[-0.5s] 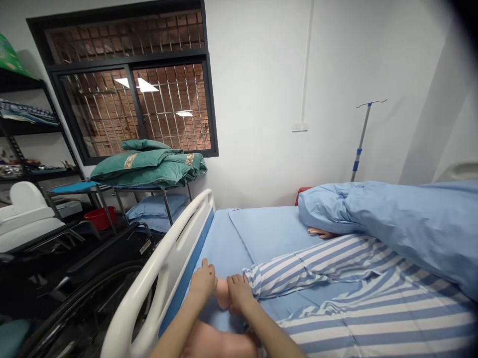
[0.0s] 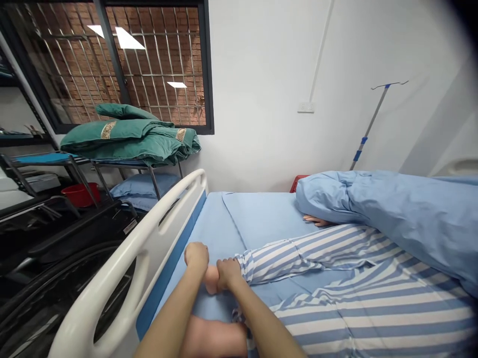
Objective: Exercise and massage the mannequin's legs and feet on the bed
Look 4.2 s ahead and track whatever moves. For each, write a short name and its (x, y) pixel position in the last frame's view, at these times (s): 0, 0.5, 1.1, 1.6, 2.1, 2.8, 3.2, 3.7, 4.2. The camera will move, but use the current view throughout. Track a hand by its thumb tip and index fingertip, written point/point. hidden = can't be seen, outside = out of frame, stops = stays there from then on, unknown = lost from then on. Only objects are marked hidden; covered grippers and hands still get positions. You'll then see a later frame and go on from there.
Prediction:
mannequin's right foot: (211, 277) (211, 287) (211, 287) (211, 289) (209, 290) (212, 290) (212, 287) (207, 284) (209, 289)
mannequin's left foot: (202, 337) (202, 337) (202, 337) (202, 337) (202, 337) (202, 337) (202, 337) (190, 341) (195, 336)
left hand: (201, 256)/(202, 258) (199, 269)/(200, 270) (195, 277)/(195, 279) (202, 263)/(203, 260) unknown
right hand: (218, 294)/(219, 269) (221, 295)/(219, 273) (220, 301)/(219, 275) (220, 301)/(220, 276) (220, 301)/(219, 277) (220, 301)/(219, 277) (221, 297)/(220, 272) (213, 312)/(219, 279) outside/(214, 318)

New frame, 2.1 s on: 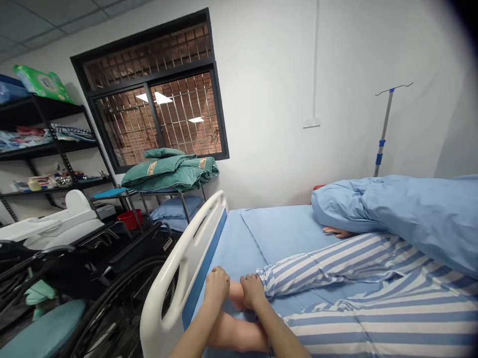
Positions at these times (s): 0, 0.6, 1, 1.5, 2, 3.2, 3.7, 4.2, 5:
mannequin's left foot: (224, 332) (224, 332) (224, 332) (222, 327) (226, 328) stops
right hand: (245, 305)/(243, 284) (245, 305)/(243, 284) (246, 302)/(243, 280) (239, 311)/(242, 284) (242, 356)/(241, 318) (236, 357)/(242, 316) (239, 353)/(242, 316) stops

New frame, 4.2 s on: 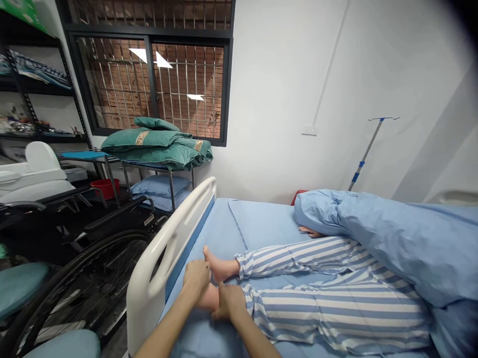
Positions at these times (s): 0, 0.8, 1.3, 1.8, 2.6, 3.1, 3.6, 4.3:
left hand: (206, 268)/(206, 271) (197, 274)/(197, 270) (196, 273)/(194, 268) (196, 283)/(192, 280) (196, 294)/(194, 294) unknown
right hand: (214, 320)/(221, 290) (214, 319)/(221, 290) (214, 318)/(221, 290) (213, 319)/(220, 289) (215, 319)/(221, 290) (216, 317)/(220, 290) (217, 318)/(221, 286) outside/(219, 342)

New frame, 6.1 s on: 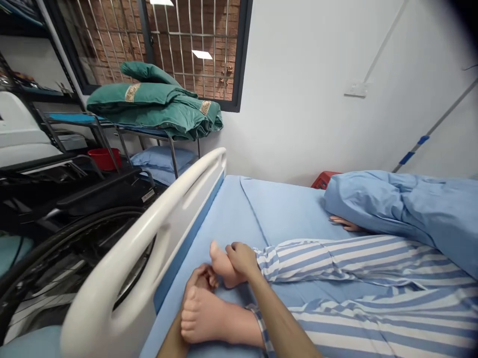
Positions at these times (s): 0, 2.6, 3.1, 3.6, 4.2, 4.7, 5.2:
right hand: (230, 246)/(231, 255) (235, 244)/(234, 250) (235, 244)/(234, 250) (235, 247)/(232, 251) (233, 298)/(229, 301) stops

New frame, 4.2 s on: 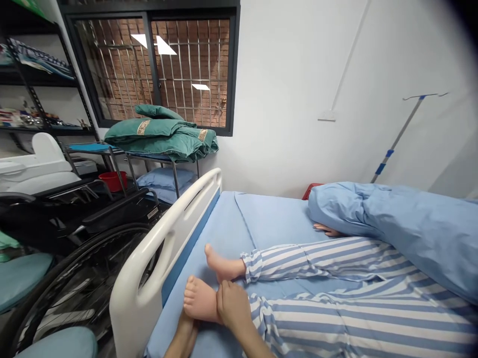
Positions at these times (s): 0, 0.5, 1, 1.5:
left hand: (190, 277)/(199, 289) (191, 278)/(198, 289) (201, 275)/(197, 285) (201, 280)/(199, 284)

